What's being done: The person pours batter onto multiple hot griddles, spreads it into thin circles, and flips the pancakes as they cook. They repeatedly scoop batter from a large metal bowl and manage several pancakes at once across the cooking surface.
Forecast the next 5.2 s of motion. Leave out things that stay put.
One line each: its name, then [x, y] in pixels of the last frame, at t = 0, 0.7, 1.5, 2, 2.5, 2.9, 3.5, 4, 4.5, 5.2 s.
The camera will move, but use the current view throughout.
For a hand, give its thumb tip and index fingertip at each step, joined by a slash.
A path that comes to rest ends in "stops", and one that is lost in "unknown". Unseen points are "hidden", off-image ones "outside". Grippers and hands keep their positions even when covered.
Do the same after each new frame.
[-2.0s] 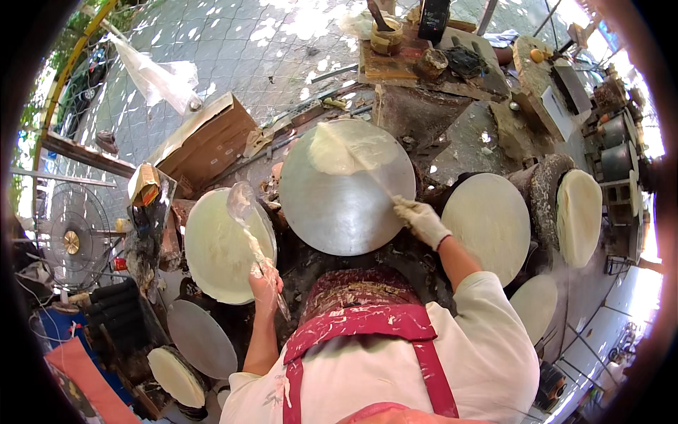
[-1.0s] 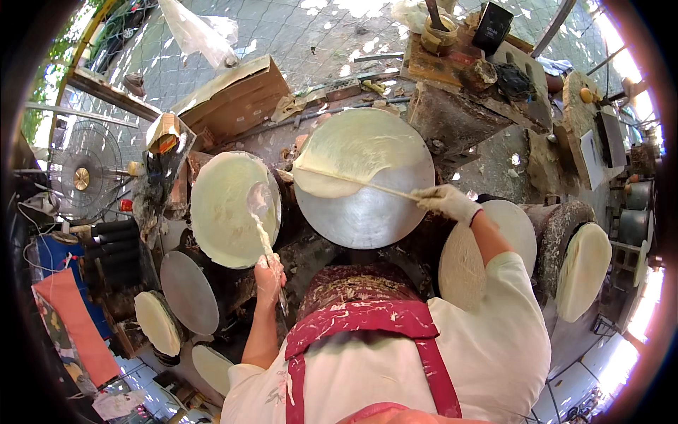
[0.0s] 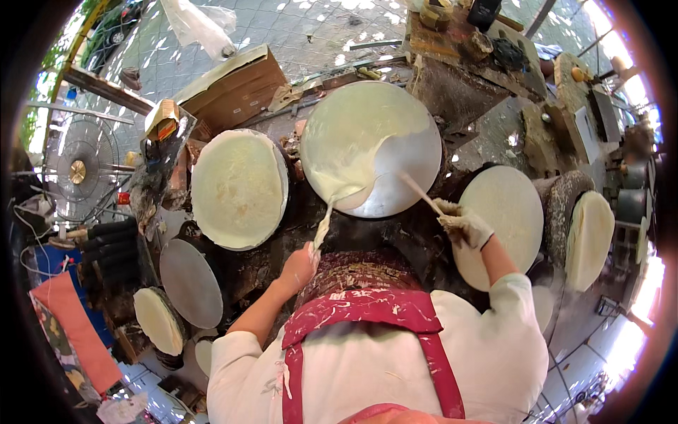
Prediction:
metal ladle: [325, 220] [235, 223] [278, 249] [298, 235] [308, 229] [365, 133] [351, 185] [284, 199] [167, 295] [160, 316]
long flat spreading stick: [432, 205] [371, 209] [416, 196] [428, 155] [429, 219] [424, 199] [389, 217] [377, 208] [246, 231] [194, 281]
left hand: [316, 250]/[308, 249] [244, 245]/[247, 247] [290, 266]/[294, 270] [310, 259]/[313, 262] [319, 245]/[321, 251] [366, 147]/[362, 156] [361, 191]/[359, 193] [271, 213]/[275, 226] [170, 297]/[178, 297] [171, 314]/[171, 314]
right hand: [438, 217]/[431, 208] [362, 219]/[363, 222] [421, 214]/[425, 219] [438, 171]/[450, 162] [431, 226]/[430, 217] [433, 228]/[430, 221] [390, 237]/[389, 230] [399, 234]/[401, 222] [283, 263]/[281, 247] [205, 288]/[207, 284]

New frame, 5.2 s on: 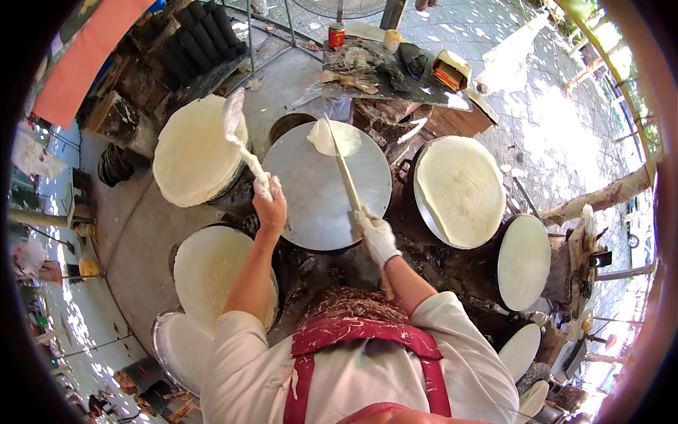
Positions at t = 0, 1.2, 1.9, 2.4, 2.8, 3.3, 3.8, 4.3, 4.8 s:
metal ladle: [252, 162] [260, 268] [261, 266] [267, 253] [306, 271] [238, 295] [264, 299] [292, 301] [297, 298]
long flat spreading stick: [352, 193] [341, 182] [339, 183] [337, 192] [375, 212] [339, 231] [363, 211] [375, 210] [373, 151]
left hand: [275, 181]/[269, 179] [276, 278]/[281, 287] [276, 274]/[279, 281] [271, 281]/[264, 276] [301, 299]/[296, 296] [253, 314]/[255, 315] [279, 317]/[281, 317] [307, 312]/[308, 318] [312, 310]/[313, 317]
right hand: [362, 215]/[360, 212] [378, 190]/[372, 187] [378, 180]/[371, 180] [374, 187]/[367, 190] [382, 234]/[376, 238] [337, 247]/[342, 250] [368, 232]/[373, 235] [387, 224]/[389, 222] [376, 155]/[384, 145]

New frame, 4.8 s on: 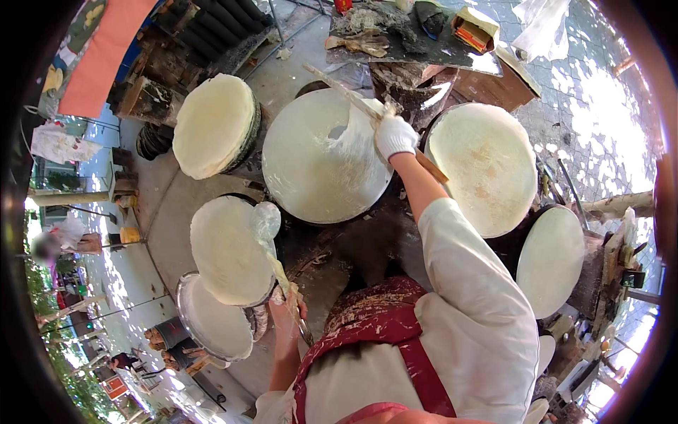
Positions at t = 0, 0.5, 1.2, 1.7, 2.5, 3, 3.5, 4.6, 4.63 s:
metal ladle: [280, 270] [290, 253] [304, 146] [301, 197] [276, 246] [236, 320] [205, 353] stops
long flat spreading stick: [376, 119] [388, 192] [385, 188] [362, 204] [428, 166] [422, 81] [185, 217] [171, 272] [163, 266]
thin round pancake: [483, 169] [483, 169] [483, 169] [483, 169] [484, 167] [483, 141] [227, 191] [182, 258] [176, 255]
left hand: [294, 284]/[294, 291] [304, 267]/[305, 274] [313, 156]/[313, 163] [312, 199]/[312, 204] [266, 259]/[280, 261] [236, 327]/[244, 324] [209, 361]/[213, 357] [205, 361]/[206, 359] [205, 360]/[206, 358]
right hand: [378, 123]/[389, 112] [396, 203]/[395, 193] [406, 213]/[404, 203] [368, 231]/[367, 223] [434, 193]/[452, 175] [482, 136]/[476, 110] [210, 226]/[205, 213] [178, 267]/[165, 257] [168, 260]/[157, 251]

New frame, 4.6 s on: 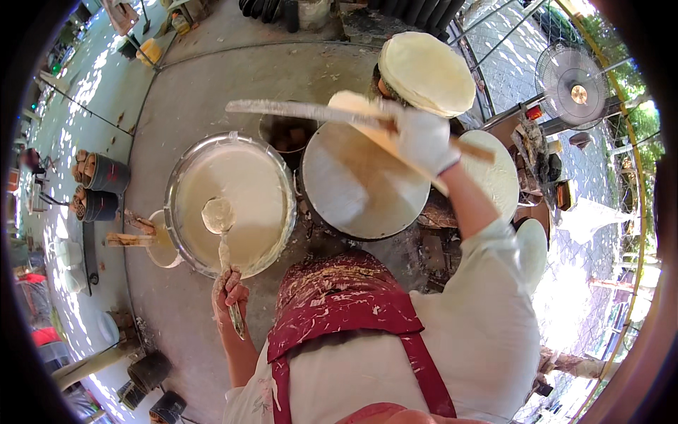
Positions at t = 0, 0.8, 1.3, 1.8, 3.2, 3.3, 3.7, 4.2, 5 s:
metal ladle: [225, 258] [258, 239] [236, 235] [256, 216] [211, 173] [260, 166] [390, 164] [330, 122] [286, 184]
long flat spreading stick: [358, 120] [482, 104] [489, 122] [347, 255] [383, 266] [396, 272] [426, 216] [407, 202] [397, 191]
thin round pancake: [376, 129] [429, 76] stops
left hand: [225, 269]/[231, 267] [256, 256]/[259, 254] [241, 249]/[243, 255] [254, 227]/[252, 230] [219, 191]/[225, 205] [258, 172]/[266, 183] [398, 173]/[392, 178] [345, 155]/[336, 142] [291, 204]/[291, 213]
right hand: [393, 129]/[384, 104] [471, 97]/[475, 97] [474, 133]/[478, 136] [347, 305]/[362, 290] [370, 309]/[377, 297] [386, 303]/[391, 291] [421, 244]/[427, 232] [406, 220]/[400, 222] [409, 215]/[405, 211]

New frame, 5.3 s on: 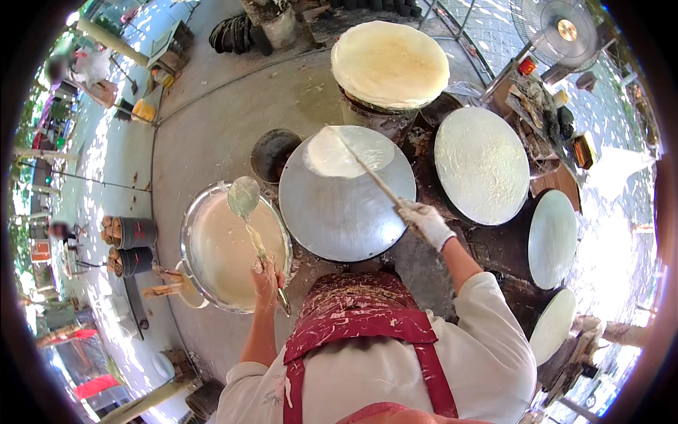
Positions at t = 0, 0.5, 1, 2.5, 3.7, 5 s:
metal ladle: [257, 242] [276, 255] [283, 262] [331, 272] [283, 314] [327, 259]
long flat spreading stick: [381, 184] [371, 192] [364, 192] [407, 221] [382, 258] [415, 213]
left hand: [269, 254]/[273, 264] [288, 261]/[292, 272] [297, 270]/[300, 276] [329, 296]/[322, 293] [299, 325]/[302, 329] [338, 264]/[339, 275]
right hand: [402, 213]/[399, 206] [399, 207]/[392, 202] [404, 195]/[397, 191] [416, 249]/[410, 250] [395, 264]/[397, 260] [433, 232]/[428, 227]

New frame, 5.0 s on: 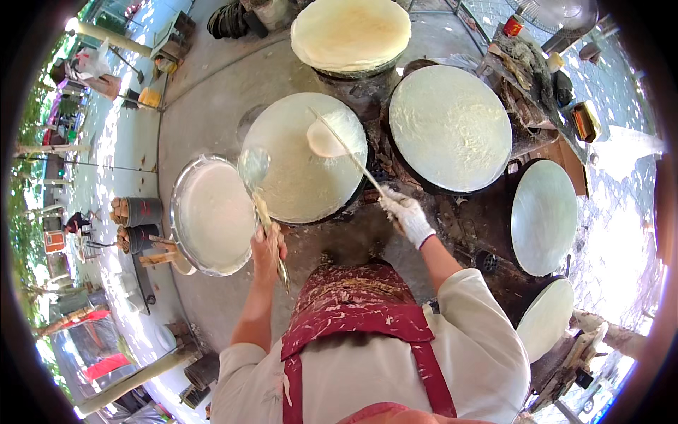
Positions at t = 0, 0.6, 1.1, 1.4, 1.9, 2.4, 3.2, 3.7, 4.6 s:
metal ladle: [264, 215] [291, 179] [272, 192] [353, 193] [576, 241] [572, 182] [540, 163] [529, 181] [655, 245]
long flat spreading stick: [369, 176] [345, 209] [343, 206] [370, 241] [551, 287] [545, 261] [551, 241] [557, 242] [561, 229]
left hand: [275, 221]/[276, 232] [297, 185]/[295, 193] [270, 193]/[270, 200] [343, 203]/[346, 218] [574, 245]/[568, 252] [562, 205]/[560, 193] [535, 177]/[530, 181] [527, 194]/[523, 199] [653, 267]/[648, 278]
right hand: [387, 196]/[384, 191] [351, 234]/[351, 226] [342, 231]/[342, 223] [376, 269]/[382, 256] [533, 304]/[539, 300] [540, 269]/[538, 264] [544, 261]/[541, 257] [555, 269]/[554, 263] [561, 261]/[558, 255]

